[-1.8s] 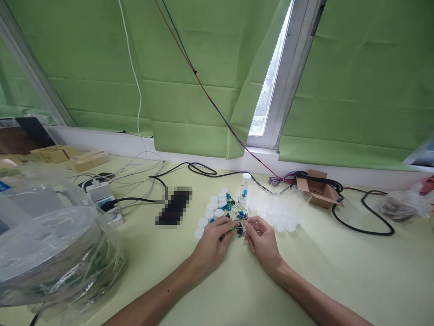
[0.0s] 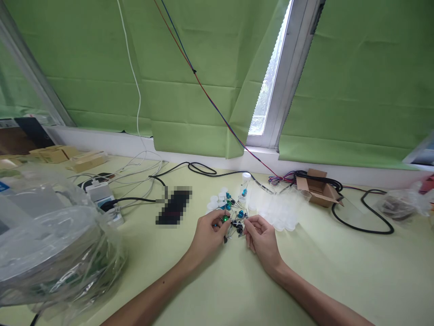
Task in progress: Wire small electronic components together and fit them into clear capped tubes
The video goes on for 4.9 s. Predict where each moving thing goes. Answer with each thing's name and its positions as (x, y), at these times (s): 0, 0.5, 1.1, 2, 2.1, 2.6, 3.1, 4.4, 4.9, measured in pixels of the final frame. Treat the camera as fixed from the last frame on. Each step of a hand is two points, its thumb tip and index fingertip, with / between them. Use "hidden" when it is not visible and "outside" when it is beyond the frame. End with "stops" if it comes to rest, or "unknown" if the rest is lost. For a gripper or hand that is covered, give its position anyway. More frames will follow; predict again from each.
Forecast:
small green component with wire leads: (225, 219) (226, 218) (227, 219) (232, 228) (233, 228) (232, 226) (252, 238) (253, 242) (253, 242)
left hand: (232, 220)/(231, 217) (233, 219)/(229, 217) (233, 219)/(230, 217) (236, 230)/(238, 226) (236, 230)/(239, 226) (238, 226)/(240, 226) (234, 208)/(235, 206) (257, 190)/(256, 194) (261, 191)/(259, 195)
right hand: (245, 219)/(246, 226) (236, 231)/(236, 234) (234, 237)/(230, 242) (245, 212)/(242, 215) (245, 213)/(242, 216) (249, 213)/(246, 220) (258, 221)/(254, 228) (253, 227)/(258, 232) unknown

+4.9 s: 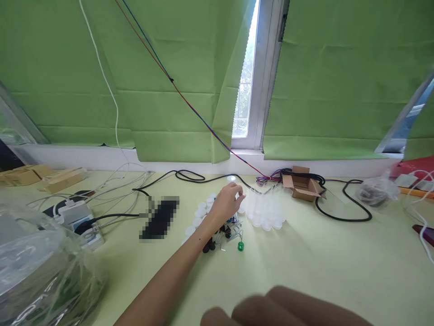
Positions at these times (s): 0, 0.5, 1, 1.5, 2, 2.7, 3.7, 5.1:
small green component with wire leads: (241, 246) (241, 246) (240, 247) (230, 223) (222, 205) (215, 214) (213, 225) (212, 227)
clear plastic tube: (242, 204) (239, 204) (232, 190) (200, 218) (207, 218) (206, 223) (208, 230) (208, 231)
left hand: (245, 195)/(245, 198) (244, 196)/(243, 199) (233, 176)/(234, 181) (211, 215)/(203, 198) (215, 218)/(218, 204) (216, 222)/(217, 204) (219, 227)/(221, 214) (219, 227)/(220, 214)

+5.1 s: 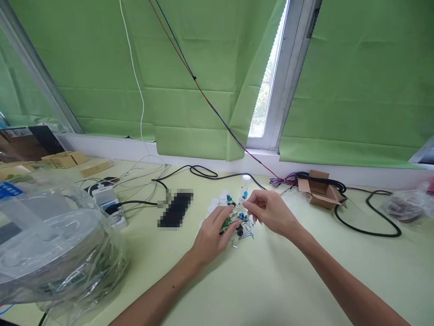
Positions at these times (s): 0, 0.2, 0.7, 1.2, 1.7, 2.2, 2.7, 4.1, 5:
small green component with wire leads: (227, 222) (227, 222) (225, 224) (224, 224) (239, 200) (247, 223) (241, 226) hidden (234, 222)
clear plastic tube: (224, 225) (224, 225) (223, 226) (223, 225) (213, 211) (196, 197) (199, 195) stops
left hand: (235, 223)/(237, 209) (235, 222)/(237, 209) (235, 223)/(237, 209) (236, 222)/(236, 210) (225, 207)/(221, 196) (208, 194)/(200, 189) (223, 209)/(219, 196) (230, 211)/(227, 209) (235, 212)/(233, 224)
right hand: (243, 203)/(250, 212) (242, 204)/(249, 213) (240, 207)/(247, 216) (241, 208)/(245, 216) (259, 189)/(261, 198) (249, 201)/(255, 212) (245, 203)/(249, 213) (228, 244)/(226, 245) (244, 238)/(239, 241)

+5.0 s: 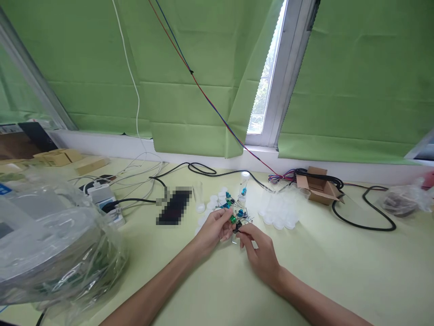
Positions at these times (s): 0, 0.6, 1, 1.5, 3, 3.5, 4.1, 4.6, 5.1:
right hand: (242, 234)/(238, 238) (241, 236)/(236, 240) (240, 235)/(236, 241) (239, 232)/(236, 229) (245, 226)/(242, 221) (247, 222)/(243, 222) (244, 224)/(241, 221) (247, 221)/(247, 239) (242, 226)/(242, 220)

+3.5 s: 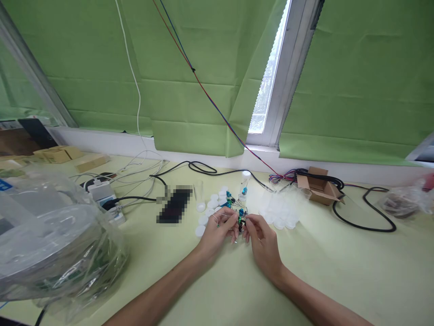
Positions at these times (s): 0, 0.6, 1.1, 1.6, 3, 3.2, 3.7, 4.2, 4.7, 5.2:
right hand: (248, 221)/(244, 221) (244, 223)/(242, 221) (248, 220)/(247, 238) (243, 226)/(243, 219) (249, 218)/(250, 238) (247, 221)/(244, 224) (244, 223)/(243, 223) (245, 222)/(243, 218) (244, 221)/(243, 220) (246, 219)/(243, 228)

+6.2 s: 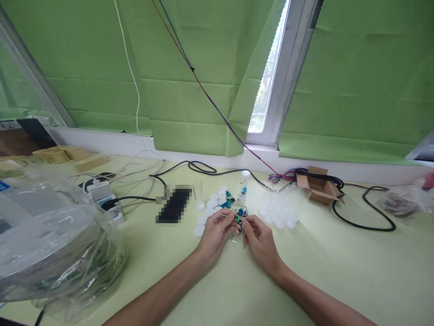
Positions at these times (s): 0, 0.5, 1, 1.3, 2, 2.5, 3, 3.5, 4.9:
right hand: (243, 220)/(241, 227) (245, 219)/(245, 235) (248, 218)/(245, 232) (242, 223)/(241, 222) (246, 220)/(243, 226) (242, 222)/(241, 226) (245, 219)/(245, 235) (242, 222)/(242, 221) (242, 222)/(240, 225)

